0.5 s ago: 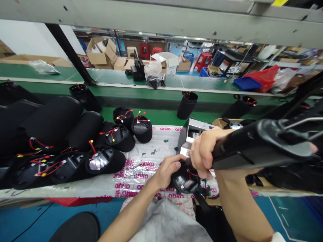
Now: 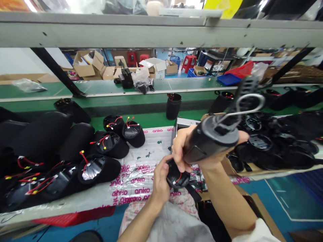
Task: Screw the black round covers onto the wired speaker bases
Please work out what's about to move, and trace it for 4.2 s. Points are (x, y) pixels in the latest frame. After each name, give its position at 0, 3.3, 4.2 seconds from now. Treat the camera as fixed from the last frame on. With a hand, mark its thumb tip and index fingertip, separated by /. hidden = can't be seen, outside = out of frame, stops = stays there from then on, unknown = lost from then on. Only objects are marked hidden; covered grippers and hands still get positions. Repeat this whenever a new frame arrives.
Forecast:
black electric screwdriver: (207, 140) (244, 146) hidden
left hand: (166, 162)/(177, 161) (184, 188)/(165, 157) (185, 190)/(166, 157)
right hand: (242, 139)/(180, 158) (307, 166)/(219, 145) unknown

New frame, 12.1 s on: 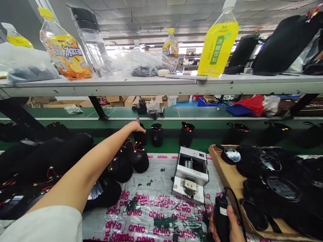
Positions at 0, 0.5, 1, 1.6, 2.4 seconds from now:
black electric screwdriver: (222, 216) (222, 217) (228, 230) (223, 191) (219, 187)
black cylindrical wired speaker: (140, 134) (132, 114) (141, 136) (164, 213) (169, 217)
left hand: (145, 129)/(142, 126) (133, 116)/(126, 102) (143, 145)/(148, 109) (159, 233)/(164, 187) (158, 203)/(172, 195)
right hand: (226, 204)/(210, 222) (224, 203)/(209, 221) (234, 202)/(215, 216) (257, 203)/(199, 184) (247, 197)/(203, 182)

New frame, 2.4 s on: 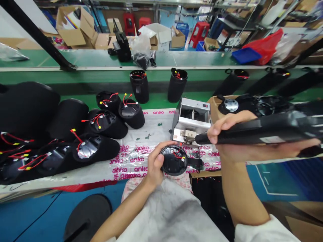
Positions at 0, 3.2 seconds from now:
black electric screwdriver: (260, 131) (227, 133)
black cylindrical wired speaker: (173, 161) (169, 155)
left hand: (162, 152)/(174, 144) (158, 151)/(163, 136)
right hand: outside/(225, 128) (255, 136)/(196, 133)

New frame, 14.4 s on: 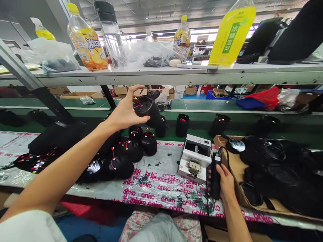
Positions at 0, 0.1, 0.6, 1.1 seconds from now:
black electric screwdriver: hidden (216, 176) (253, 184) (213, 161)
black cylindrical wired speaker: (147, 111) (153, 132) (171, 182) (173, 182)
left hand: (148, 118)/(144, 88) (152, 144)/(150, 103) (164, 194)/(175, 163) (166, 173)/(172, 165)

